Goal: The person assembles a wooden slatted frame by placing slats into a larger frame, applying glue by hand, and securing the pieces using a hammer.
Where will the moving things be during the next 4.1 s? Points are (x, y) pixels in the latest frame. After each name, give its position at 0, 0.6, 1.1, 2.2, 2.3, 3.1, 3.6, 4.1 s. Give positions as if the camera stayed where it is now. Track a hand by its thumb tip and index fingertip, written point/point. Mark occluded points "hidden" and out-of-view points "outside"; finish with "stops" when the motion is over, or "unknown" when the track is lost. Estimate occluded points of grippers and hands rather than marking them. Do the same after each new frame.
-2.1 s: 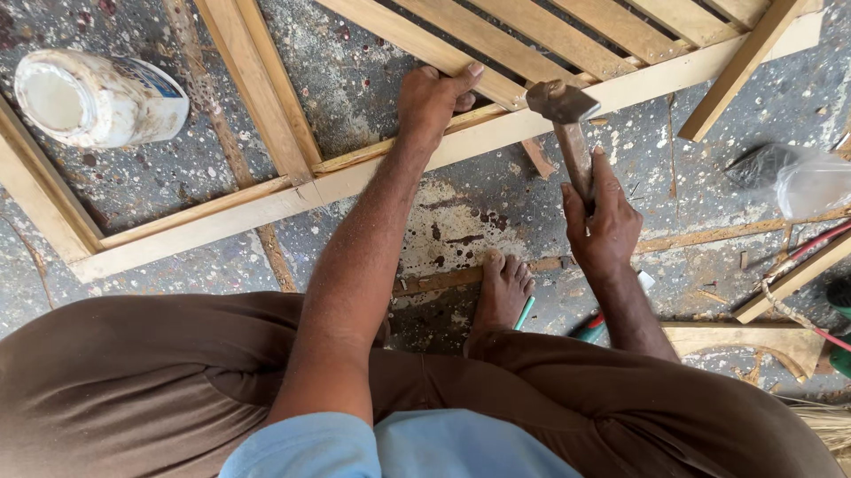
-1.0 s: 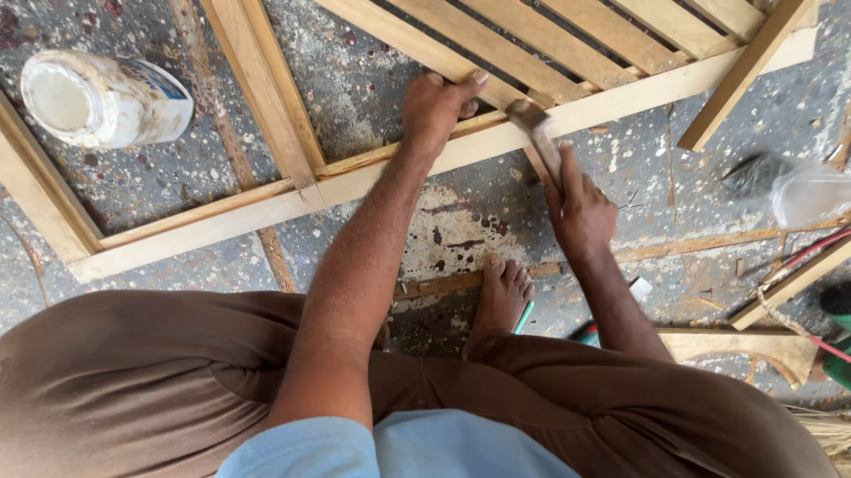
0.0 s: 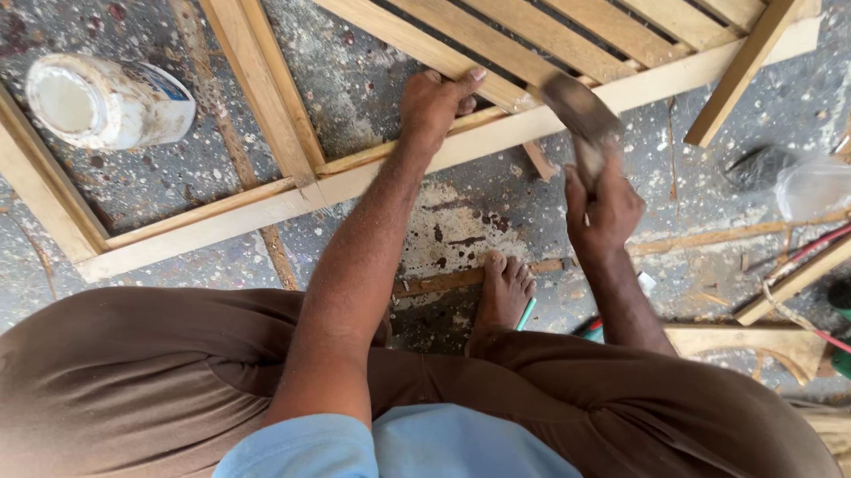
hammer with wooden handle: (586, 143) (541, 131) (553, 118) (531, 233) (523, 243) (523, 253) (523, 244) (522, 239)
left hand: (479, 76)/(476, 83) (479, 69)/(476, 76) (479, 64)/(477, 70) (438, 53)/(425, 69) (482, 74)/(475, 85) (589, 194)/(590, 192) (566, 155)/(562, 157) (504, 91)/(507, 86)
right hand: (575, 168)/(602, 144) (552, 165)/(567, 137) (561, 158)/(579, 127) (526, 266)/(544, 234) (518, 278)/(531, 250) (510, 273)/(526, 241) stops

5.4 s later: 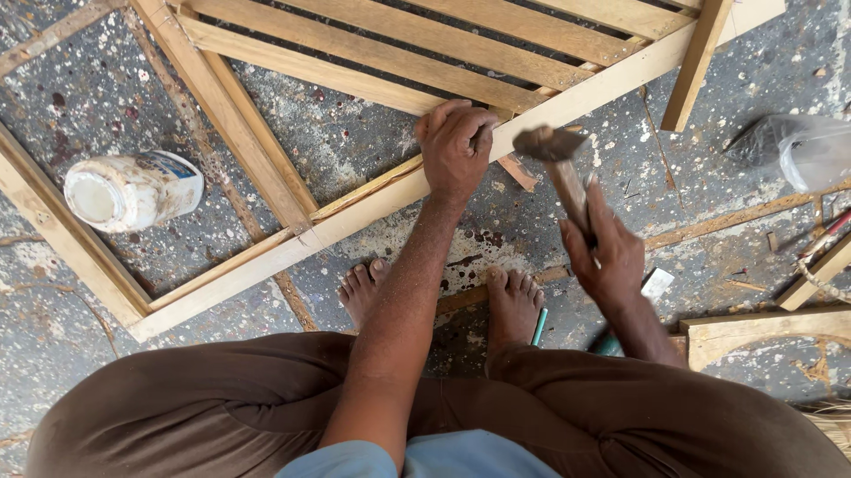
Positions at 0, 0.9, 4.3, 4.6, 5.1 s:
hammer with wooden handle: (566, 182) (537, 145) (554, 142) (536, 130) (573, 152)
left hand: (492, 122)/(491, 113) (492, 118)/(477, 96) unknown
right hand: (564, 221)/(593, 184) (553, 187)/(561, 159) (559, 179)/(562, 169) (554, 176)/(557, 161) (562, 179)/(572, 171)

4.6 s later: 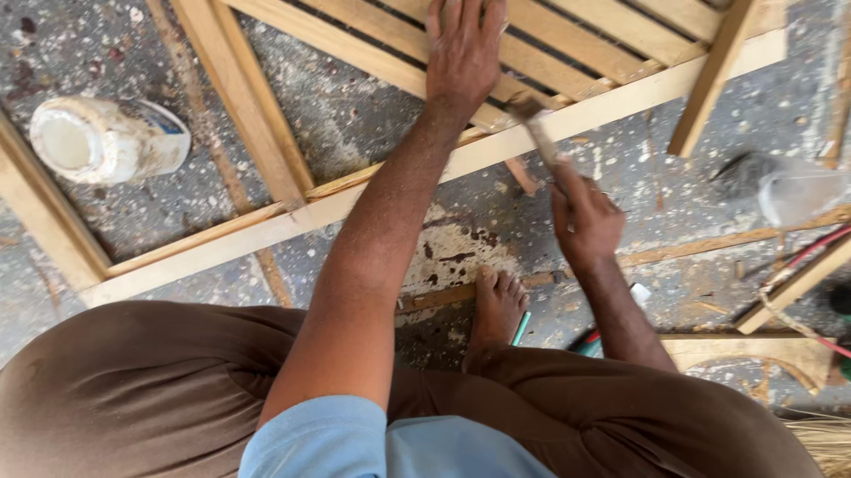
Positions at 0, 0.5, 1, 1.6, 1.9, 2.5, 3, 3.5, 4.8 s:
hammer with wooden handle: (544, 139) (579, 165) (541, 144) (526, 275) (522, 278) (531, 285) (525, 269) (529, 269) (549, 125)
small triangular wood spacer: hidden hidden hidden (558, 181) (604, 204) (553, 204) stops
right hand: (555, 186)/(559, 172) (565, 191)/(576, 183) (560, 185)/(566, 175) (529, 306)/(538, 281) (522, 304)/(532, 276) (521, 300)/(527, 274) (525, 299)/(531, 272) (528, 300)/(536, 275) (577, 169)/(576, 136)

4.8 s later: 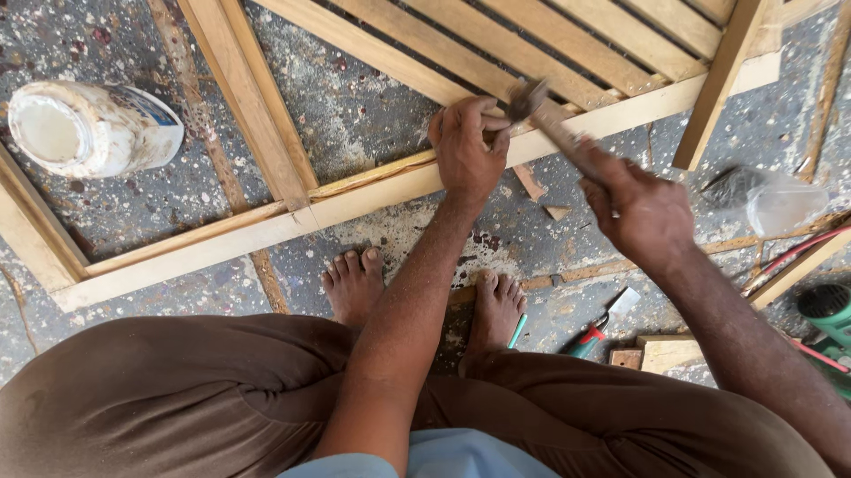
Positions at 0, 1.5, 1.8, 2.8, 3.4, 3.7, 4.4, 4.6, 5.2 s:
hammer with wooden handle: (558, 135) (551, 134) (546, 142) (548, 147) (573, 128) (570, 128) (558, 140) (549, 144) (563, 218)
left hand: (505, 125)/(492, 99) (478, 98)/(447, 113) (478, 98)/(440, 108) (482, 94)/(444, 102) (481, 95)/(452, 108) (481, 91)/(452, 105) (483, 90)/(452, 107) (481, 90)/(457, 104) (466, 86)/(438, 100)
right hand: (584, 179)/(584, 147) (581, 180)/(581, 143) (581, 186)/(579, 155) (582, 187)/(582, 156) (583, 182)/(589, 149) (594, 180)/(596, 148) (584, 184)/(583, 151) (585, 184)/(582, 153) (563, 256)/(579, 224)

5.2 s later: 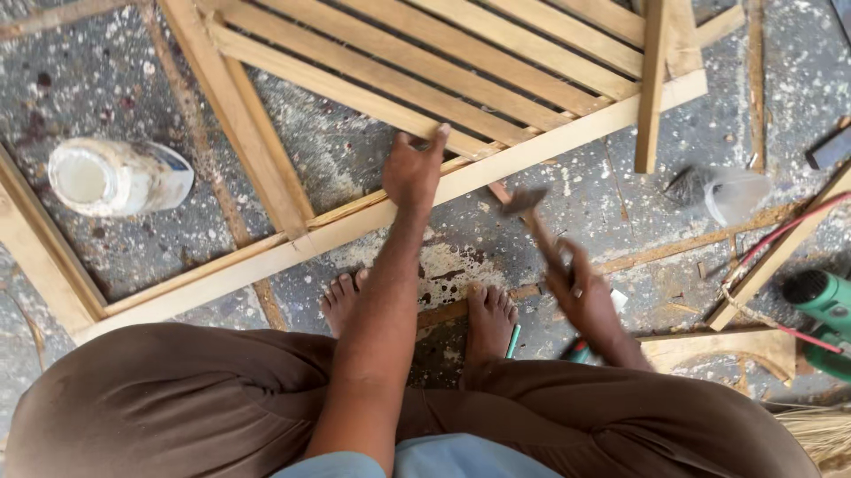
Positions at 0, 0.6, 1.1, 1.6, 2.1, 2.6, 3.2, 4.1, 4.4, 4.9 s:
hammer with wooden handle: (540, 234) (513, 276) (538, 299) stops
small reddish wood block: (500, 193) (500, 193) (500, 193) (500, 193) (500, 193) (505, 196) (510, 199) (523, 218) (522, 206) (313, 126)
left hand: (442, 128)/(419, 143) (478, 145)/(463, 134) (333, 115)/(322, 86) (307, 235)/(303, 220) (441, 216)/(440, 202) (378, 188)/(379, 171) (264, 171)/(257, 168) (283, 198)/(279, 197) (287, 198)/(284, 198) (289, 202)/(290, 201)
right hand: (549, 272)/(559, 241) (507, 313)/(532, 272) (573, 270)/(599, 250) (616, 211)/(615, 196) (573, 192)/(557, 142) (391, 179)/(371, 136) (525, 185)/(521, 161) (526, 214)/(538, 211) (540, 214)/(546, 207) (354, 148)/(348, 129)

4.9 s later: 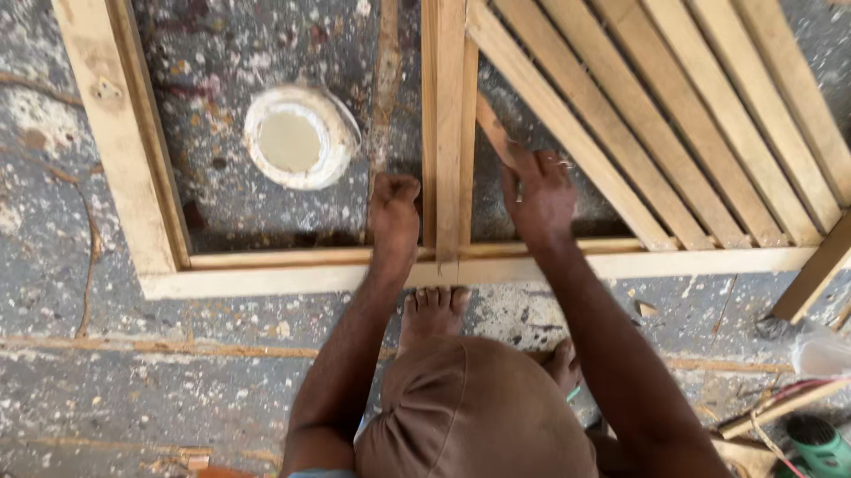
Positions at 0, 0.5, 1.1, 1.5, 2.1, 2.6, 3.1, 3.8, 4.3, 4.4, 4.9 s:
hammer with wooden handle: (616, 373) (616, 373) (616, 373) (616, 373) (616, 373) (638, 353) (593, 289) (587, 205) (551, 116) (541, 101) (534, 77)
small reddish wood block: (497, 133) (487, 92) (488, 86) (489, 93) stops
left hand: (412, 185)/(411, 184) (419, 191)/(415, 190) (422, 192)/(418, 192) (423, 188)/(419, 188) (478, 38)/(481, 24) (466, 23)/(465, 13) (472, 23)/(473, 17) (473, 25)/(473, 19) (481, 28)/(479, 5) (481, 30)/outside (481, 31)/outside
right hand: (510, 163)/(515, 142) (485, 131)/(493, 102) (486, 116)/(489, 95) (487, 142)/(508, 97) (612, 360)/(652, 349) (622, 380)/(641, 368) (579, 331)/(603, 293) (563, 263)/(595, 216) (535, 169)/(574, 137) (529, 155)/(575, 117) (521, 132)/(547, 98)

